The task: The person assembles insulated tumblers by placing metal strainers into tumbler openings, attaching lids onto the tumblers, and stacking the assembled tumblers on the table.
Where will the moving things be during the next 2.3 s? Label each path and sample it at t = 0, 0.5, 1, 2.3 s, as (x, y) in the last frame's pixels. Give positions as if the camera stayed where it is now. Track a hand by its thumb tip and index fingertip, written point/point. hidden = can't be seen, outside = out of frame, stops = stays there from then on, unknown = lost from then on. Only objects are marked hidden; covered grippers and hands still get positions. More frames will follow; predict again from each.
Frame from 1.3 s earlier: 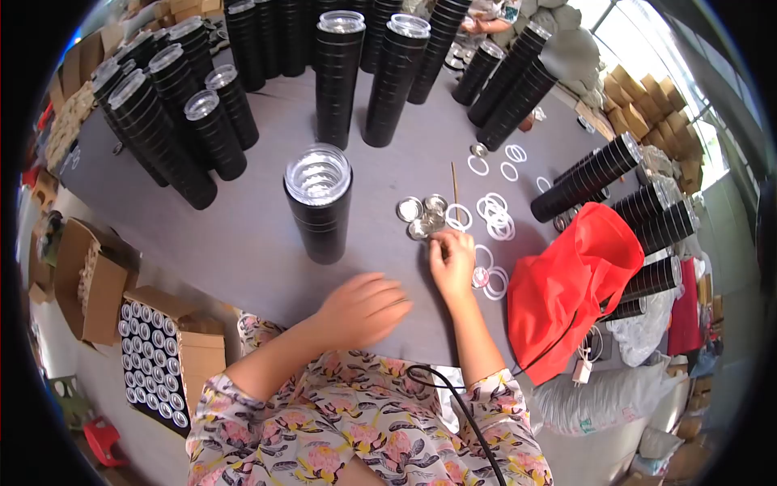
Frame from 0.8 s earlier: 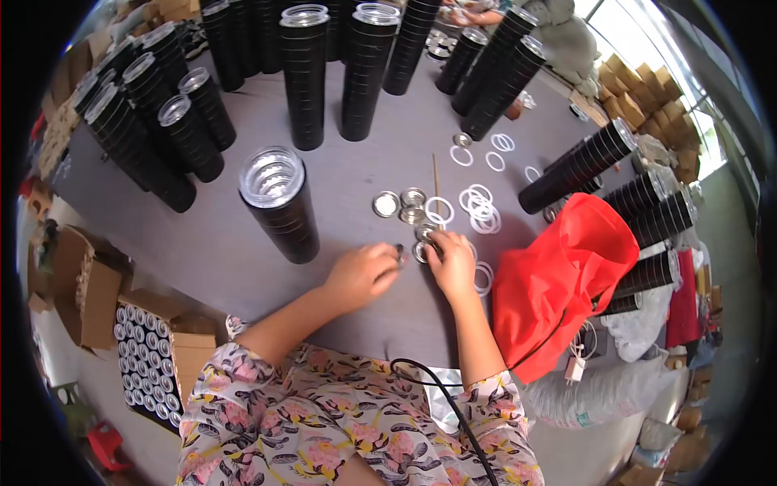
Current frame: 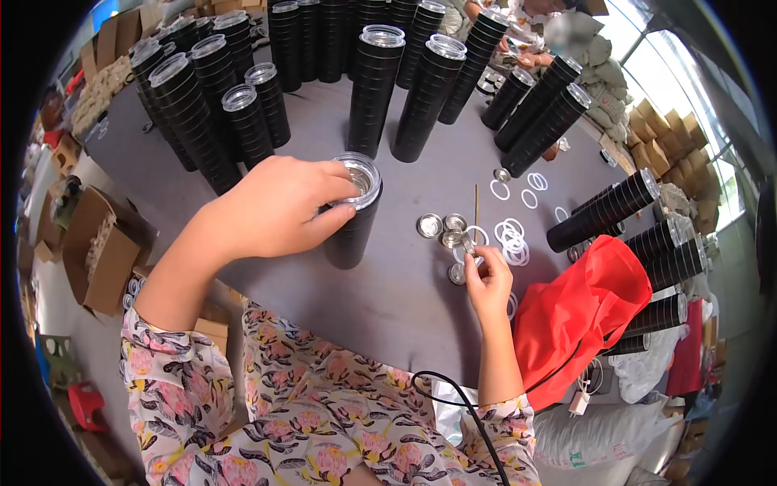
black tumbler lid with clear rim: (354, 185) (335, 157) (355, 188) (278, 236)
round metal strainer: (357, 182) (351, 181) (346, 181) (272, 233)
round metal strainer: (469, 244) (406, 191) (428, 171) (339, 191)
left hand: (335, 212)/(346, 197) (305, 139)/(319, 147) (341, 214)/(342, 201) (278, 254)/(278, 243)
right hand: (467, 256)/(472, 252) (415, 212)/(414, 200) (434, 189)/(433, 185) (351, 223)/(348, 209)

